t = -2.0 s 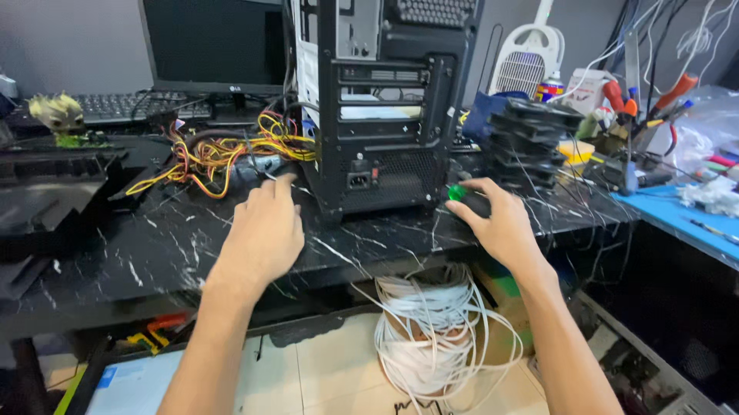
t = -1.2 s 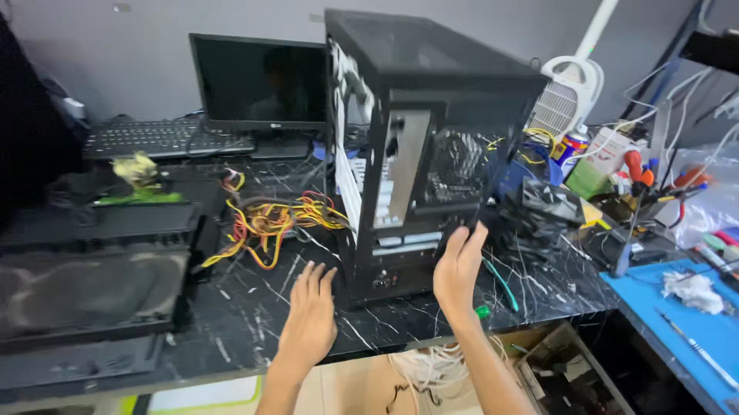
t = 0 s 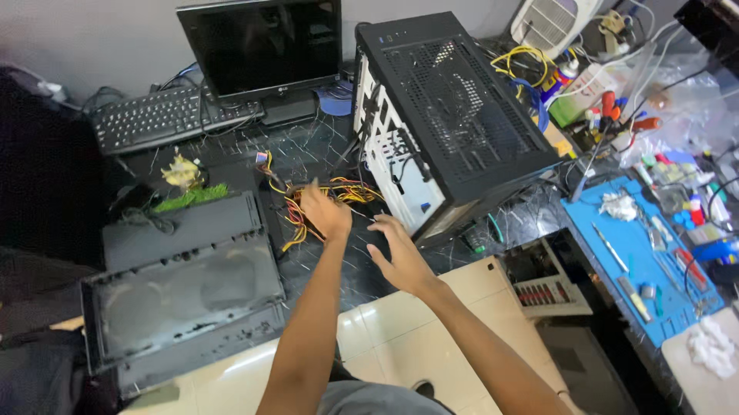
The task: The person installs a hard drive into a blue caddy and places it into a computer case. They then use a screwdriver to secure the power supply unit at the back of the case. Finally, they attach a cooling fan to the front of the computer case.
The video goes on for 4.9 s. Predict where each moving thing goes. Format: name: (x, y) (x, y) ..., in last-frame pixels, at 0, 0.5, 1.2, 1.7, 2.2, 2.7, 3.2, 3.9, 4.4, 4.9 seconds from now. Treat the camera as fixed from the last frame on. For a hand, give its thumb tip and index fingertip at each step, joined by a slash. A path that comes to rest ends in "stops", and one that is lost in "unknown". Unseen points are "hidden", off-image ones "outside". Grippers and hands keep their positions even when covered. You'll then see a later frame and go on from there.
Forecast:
black computer case with white interior: (445, 127) (445, 127) (445, 127) (445, 127) (445, 127) (445, 127) (445, 127) (354, 150) (359, 143) (354, 139)
bundle of yellow, red and black power cables: (318, 202) (324, 199) (299, 178) (318, 155) (330, 157) (330, 157) hidden hidden hidden hidden
left hand: (334, 201)/(312, 175) (322, 187)/(324, 180) (321, 192)/(303, 178) (334, 147)/(306, 157) (345, 212)/(327, 211) (479, 262)/(448, 251) (475, 236)/(418, 245) (415, 260)/(330, 220) (408, 234)/(352, 239) (360, 236)/(314, 214)
right hand: (370, 249)/(369, 232) (354, 256)/(357, 243) (358, 253)/(363, 245) (379, 268)/(379, 265) (411, 268)/(406, 267) (500, 244)/(491, 243) (506, 207)/(479, 204) (433, 266)/(412, 248) (448, 82)/(448, 65) (476, 115)/(483, 113)

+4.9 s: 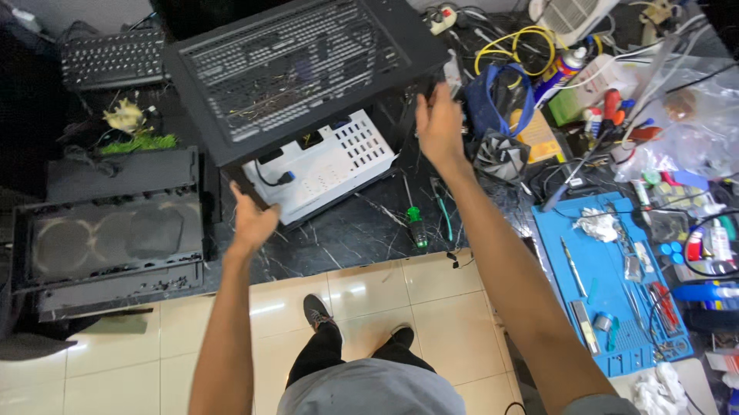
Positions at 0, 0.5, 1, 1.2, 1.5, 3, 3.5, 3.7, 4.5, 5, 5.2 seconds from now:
black computer case with white interior: (309, 110) (317, 106) (315, 125) stops
left hand: (278, 212)/(236, 181) (263, 201)/(237, 159) (341, 231)/(319, 214) (366, 230)/(360, 207) (369, 236)/(372, 220) stops
right hand: (419, 98)/(430, 97) (422, 124)/(433, 124) (398, 224)/(401, 222) (388, 227)/(391, 229) (384, 247)/(387, 246) (402, 180)/(381, 119) (409, 177)/(384, 116) (410, 175)/(414, 150) (403, 141)/(404, 85) (396, 158)/(394, 116) (399, 162)/(390, 120)

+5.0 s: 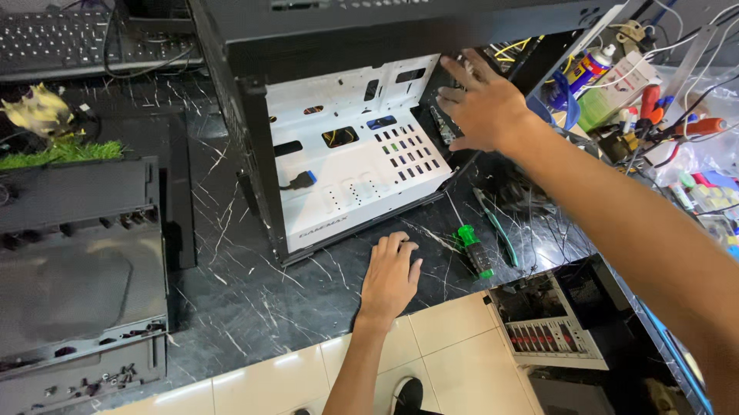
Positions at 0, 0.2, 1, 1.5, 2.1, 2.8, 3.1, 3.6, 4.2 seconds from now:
crumpled white tissue: (671, 234) (671, 234) (671, 234) (671, 234) (661, 231) (597, 235) (492, 237) (430, 122) hidden
left hand: (420, 266)/(416, 252) (420, 266)/(416, 251) (410, 247)/(412, 234) (445, 261)/(440, 264) (577, 295)/(579, 287) (596, 278)/(581, 233) (498, 258)/(478, 214) (415, 242)/(409, 206) (381, 243)/(399, 200)
right hand: (449, 156)/(441, 104) (448, 164)/(432, 112) (429, 192)/(432, 195) (508, 265)/(491, 266) (660, 245)/(689, 234) (619, 252)/(615, 267) (512, 248)/(516, 246) (437, 136)/(434, 133) (433, 104)/(435, 116)

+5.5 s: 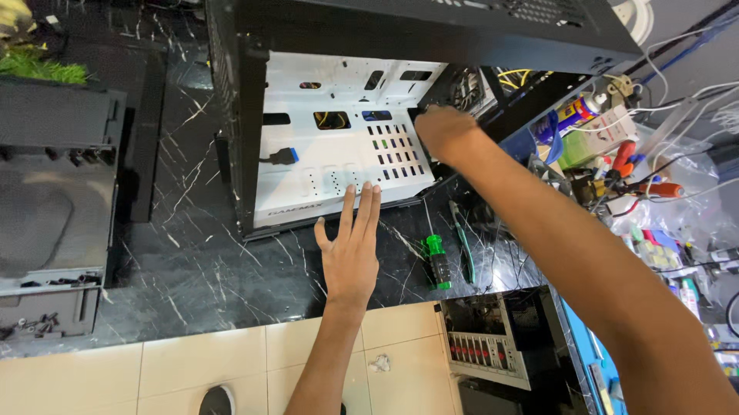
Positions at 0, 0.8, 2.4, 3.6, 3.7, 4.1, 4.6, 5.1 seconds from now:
crumpled white tissue: hidden (442, 123) (391, 372) (486, 385) (508, 401) outside outside outside
left hand: (353, 236)/(380, 196) (361, 241)/(380, 198) (401, 374)/(399, 366) (483, 386)/(479, 370) (507, 393)/(502, 376) outside outside (541, 368)/(550, 321)
right hand: (429, 142)/(429, 141) (458, 156)/(452, 151) (391, 369)/(391, 369) (486, 388)/(469, 384) (512, 397)/(500, 401) outside outside (530, 330)/(488, 314)

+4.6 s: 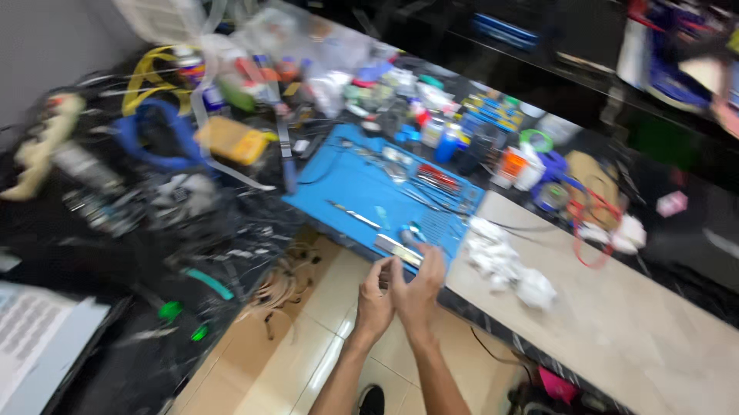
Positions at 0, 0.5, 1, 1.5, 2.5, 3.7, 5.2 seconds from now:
black computer case with white interior: (40, 340) (40, 340) (40, 340) (40, 340) (40, 340) outside outside
black cooling fan with grey blades: (182, 196) (182, 196) (182, 196) (182, 196) (201, 197) (100, 226) (15, 266)
left hand: (398, 279)/(400, 265) (200, 375)/(174, 340) (133, 406)/(135, 382) (155, 360)/(165, 338) (178, 235)/(182, 231) outside outside
right hand: (403, 267)/(418, 252) (190, 346)/(185, 349) outside/(91, 414) (167, 272)/(182, 262) (227, 184)/(233, 185) (134, 222)/(169, 194) (46, 255)/(57, 234)

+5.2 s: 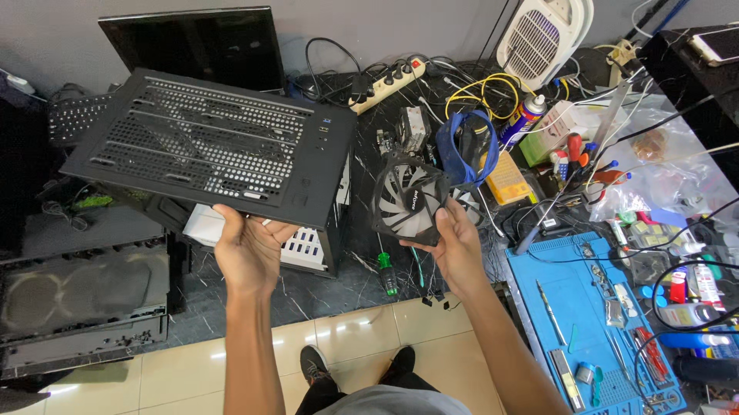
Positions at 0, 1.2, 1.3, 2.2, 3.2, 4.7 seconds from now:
black computer case with white interior: (225, 167) (240, 150) (240, 149) (248, 149) stops
black cooling fan with grey blades: (410, 201) (388, 217) (383, 222) (362, 279) (383, 327) (360, 317)
left hand: (216, 208)/(260, 180) (213, 167)/(125, 169) (206, 160)/(124, 155) (337, 301)/(345, 283) (359, 311)/(363, 290) (342, 336)/(349, 322)
right hand: (442, 215)/(436, 196) (421, 238)/(431, 221) (415, 242)/(425, 225) (380, 290)/(391, 286) (462, 324)/(465, 319) (394, 311)/(390, 309)

